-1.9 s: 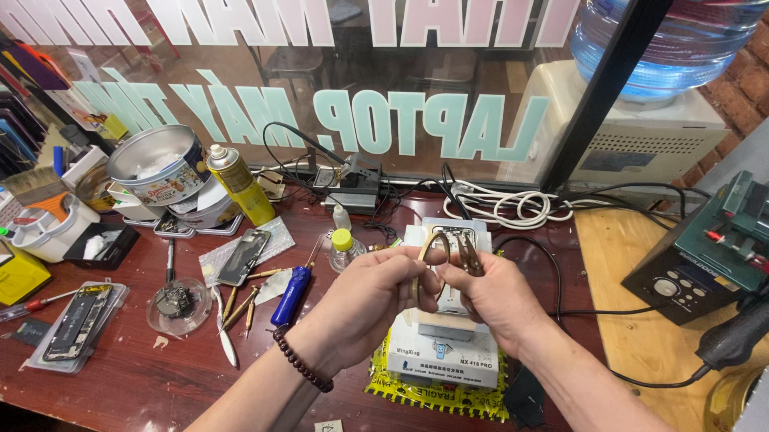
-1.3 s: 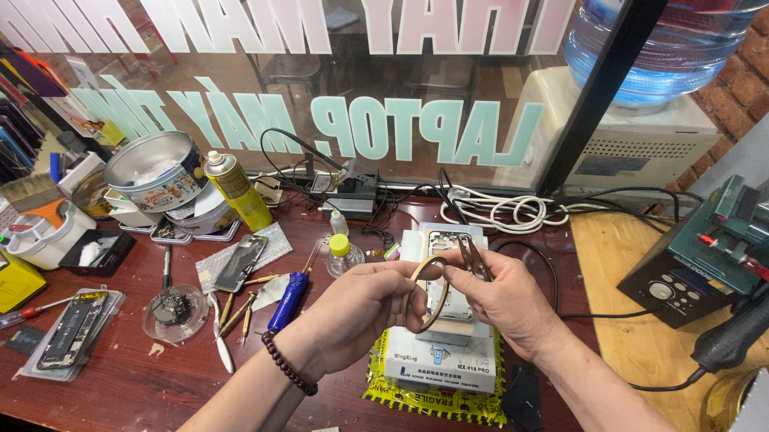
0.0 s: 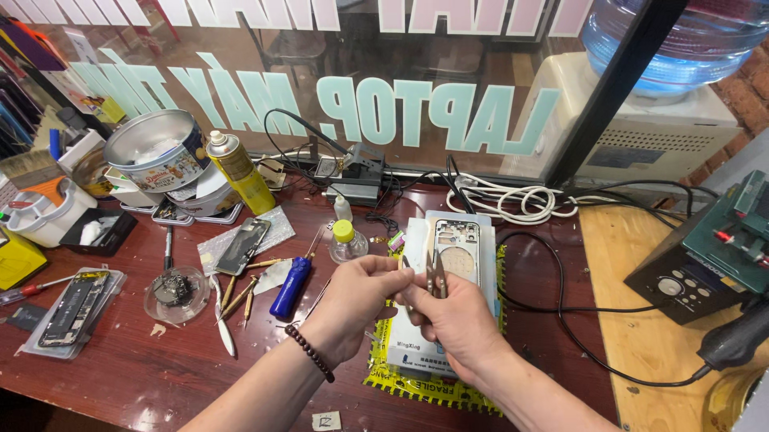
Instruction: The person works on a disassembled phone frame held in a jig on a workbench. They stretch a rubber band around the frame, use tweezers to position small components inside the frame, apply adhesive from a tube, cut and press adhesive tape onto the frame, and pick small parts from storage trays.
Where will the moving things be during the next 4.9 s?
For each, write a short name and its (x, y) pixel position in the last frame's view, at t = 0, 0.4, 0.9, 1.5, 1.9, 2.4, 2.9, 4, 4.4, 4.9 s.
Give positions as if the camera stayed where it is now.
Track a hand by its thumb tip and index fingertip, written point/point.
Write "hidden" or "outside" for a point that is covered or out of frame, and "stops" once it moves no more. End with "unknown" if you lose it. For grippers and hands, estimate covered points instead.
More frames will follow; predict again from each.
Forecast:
thin tan tape roll: (407, 288) (374, 270) (408, 281) (415, 299) (412, 311) (414, 325) (416, 342) (433, 330) (436, 322) (436, 320)
brown metal thread snips: (436, 275) (522, 243) (495, 243) (469, 258) (465, 260) (472, 233) (475, 216) (472, 208) (470, 213) (467, 216)
left hand: (408, 272)/(407, 271) (373, 255)/(372, 246) (424, 288)/(412, 245) (437, 306)/(430, 267) (440, 290)/(443, 286) (434, 278)/(440, 290) (434, 290)/(437, 298) (451, 283)/(460, 287) (448, 278)/(455, 281) (445, 276)/(453, 277)
right hand: (407, 286)/(403, 287) (495, 240)/(487, 253) (467, 262)/(459, 259) (440, 278)/(440, 282) (440, 280)/(443, 288) (452, 251)/(451, 256) (460, 236)/(462, 240) (468, 228)/(467, 223) (461, 228)/(460, 223) (461, 229)/(457, 222)

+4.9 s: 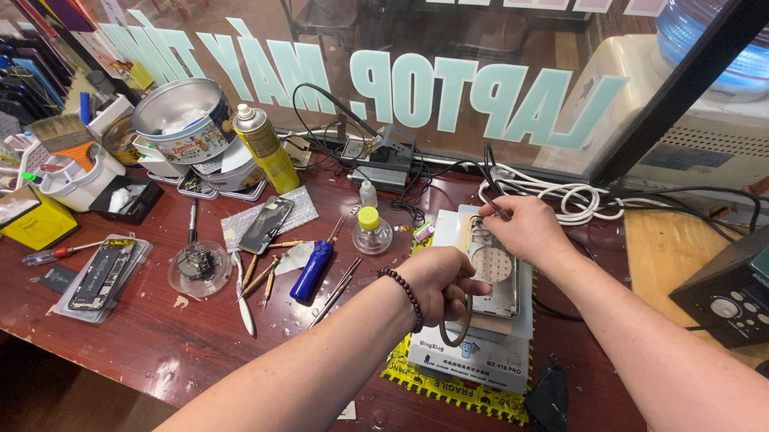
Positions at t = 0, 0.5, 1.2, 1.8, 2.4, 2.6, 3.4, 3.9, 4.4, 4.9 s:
thin tan tape roll: (454, 313) (457, 316) (459, 321) (461, 324) (466, 323) (466, 323) (463, 322) (463, 321) (460, 320) (455, 307)
brown metal thread snips: (495, 208) (490, 218) (487, 220) (483, 220) (483, 217) (484, 217) (478, 218) stops
right hand: (488, 222)/(484, 214) (484, 227)/(478, 217) (486, 231)/(478, 219) (474, 231)/(478, 217) (478, 231)/(480, 217) (479, 229)/(480, 219) (476, 234)/(476, 220) (477, 239)/(475, 219) stops

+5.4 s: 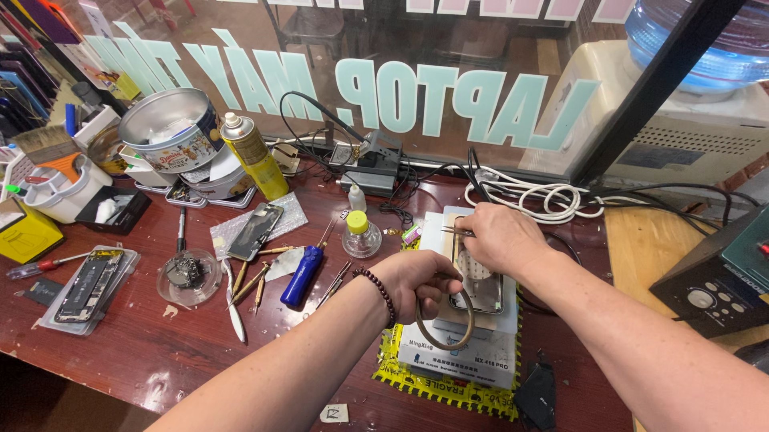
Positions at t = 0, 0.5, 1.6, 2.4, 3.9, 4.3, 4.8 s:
thin tan tape roll: (445, 317) (438, 313) (450, 325) (383, 240) (419, 250) (414, 246) (421, 238)
brown metal thread snips: (460, 230) (463, 228) (486, 212) (535, 225) (555, 213) (569, 199) (554, 188)
left hand: (455, 272)/(452, 276) (447, 268)/(442, 273) (454, 279)/(456, 282) (420, 233)/(412, 234) (434, 256)/(420, 225) (435, 264)/(406, 215) (435, 262)/(432, 222)
right hand: (468, 240)/(457, 228) (467, 240)/(458, 225) (475, 222)/(476, 222) (495, 239)/(499, 232) (515, 208)/(522, 212) (524, 195)/(530, 197) (513, 201)/(518, 190)

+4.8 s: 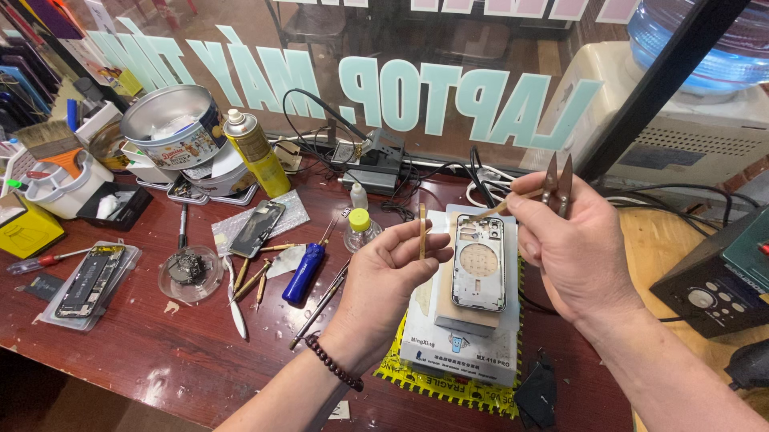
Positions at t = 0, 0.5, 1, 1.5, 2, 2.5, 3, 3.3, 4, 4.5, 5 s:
thin tan tape roll: (423, 236) (435, 243) (417, 218) (427, 225) (429, 226) (425, 233) (424, 228) (426, 222) (427, 235) (389, 242) (408, 222)
brown metal thread snips: (556, 187) (549, 160) (528, 183) (523, 186) (510, 194) (493, 211) (497, 200) (493, 199) (480, 206) (533, 176) (467, 201)
left hand: (437, 260)/(434, 221) (441, 262)/(448, 245) (428, 267)/(428, 254) (443, 273)/(439, 263) (430, 268)/(435, 258) (425, 274)/(435, 263) (417, 265)/(433, 261) (411, 261)/(432, 258) (417, 275)/(431, 276) (385, 267)/(401, 266) (414, 260)/(424, 252)
right hand: (515, 200)/(520, 189) (504, 175)/(507, 162) (498, 206)/(492, 191) (493, 206)/(487, 196) (470, 212)/(463, 178) (460, 227)/(454, 187) (462, 223)/(459, 192) (466, 224)/(459, 198) (473, 220)/(466, 191) (496, 204)/(496, 175) (435, 225)/(437, 224)

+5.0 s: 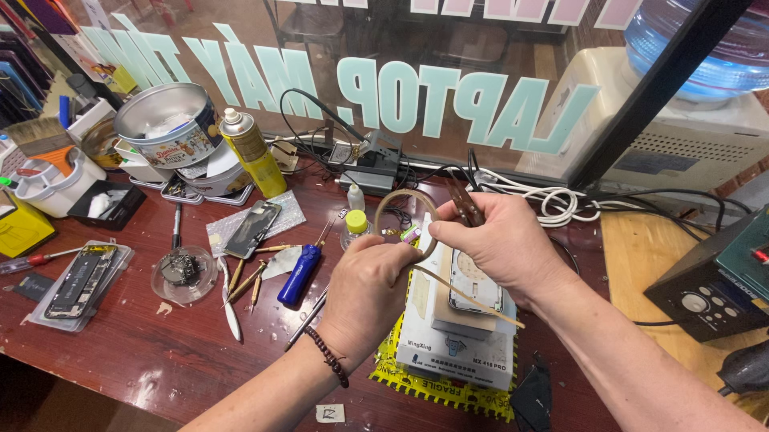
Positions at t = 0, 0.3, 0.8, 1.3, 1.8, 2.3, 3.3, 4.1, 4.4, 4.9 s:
thin tan tape roll: (406, 224) (410, 218) (406, 221) (405, 219) (402, 215) (393, 213) (382, 211) (437, 274) (446, 265) (443, 249)
brown metal thread snips: (465, 204) (465, 220) (465, 227) (464, 226) (476, 217) (470, 197) (449, 207) (476, 188) (503, 170) (517, 168)
left hand: (411, 262)/(422, 254) (396, 194)/(422, 207) (405, 209)/(420, 213) (425, 231)/(435, 212) (378, 203)/(414, 205) (407, 203)/(435, 204) (402, 204)/(433, 212) (426, 247)/(457, 262) (426, 309)/(462, 268) (440, 278)/(431, 232)
right hand: (433, 228)/(435, 226) (438, 231)/(440, 221) (443, 235)/(442, 227) (451, 233)/(459, 232) (447, 241)/(436, 235) (436, 216)/(430, 216) (423, 222)/(419, 228) (449, 200)/(449, 207) (476, 179)/(474, 184) (487, 175)/(487, 177)

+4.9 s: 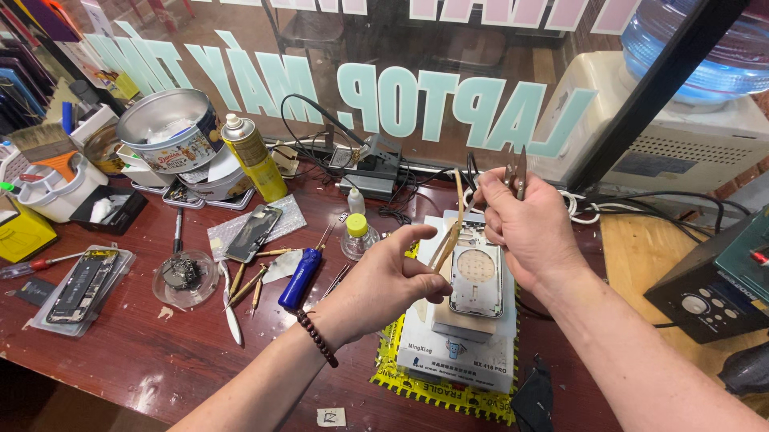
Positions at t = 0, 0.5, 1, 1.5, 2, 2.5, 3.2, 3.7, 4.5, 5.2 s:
thin tan tape roll: (443, 252) (397, 289) (364, 310) (375, 301) (375, 301) (357, 314) (392, 294) (420, 315) (408, 294) (417, 255)
brown metal thread snips: (515, 172) (499, 166) (500, 221) (413, 276) (409, 279) (402, 274) (425, 245) (490, 213) (456, 238) (477, 222)
left hand: (440, 281)/(431, 235) (414, 275)/(420, 274) (361, 268)/(375, 268) (380, 275)/(404, 256) (381, 275)/(403, 257) (358, 284)/(369, 261) (404, 276)/(397, 243) (445, 281)/(451, 287) (414, 269)/(426, 260) (421, 283)/(403, 211)
right hand: (486, 178)/(486, 180) (473, 178)/(477, 166) (490, 191)/(471, 206) (401, 263)/(411, 277) (398, 272)/(400, 278) (390, 260)/(398, 274) (407, 266)/(406, 269) (477, 233)/(477, 233) (444, 257)/(443, 261) (457, 250)/(452, 239)

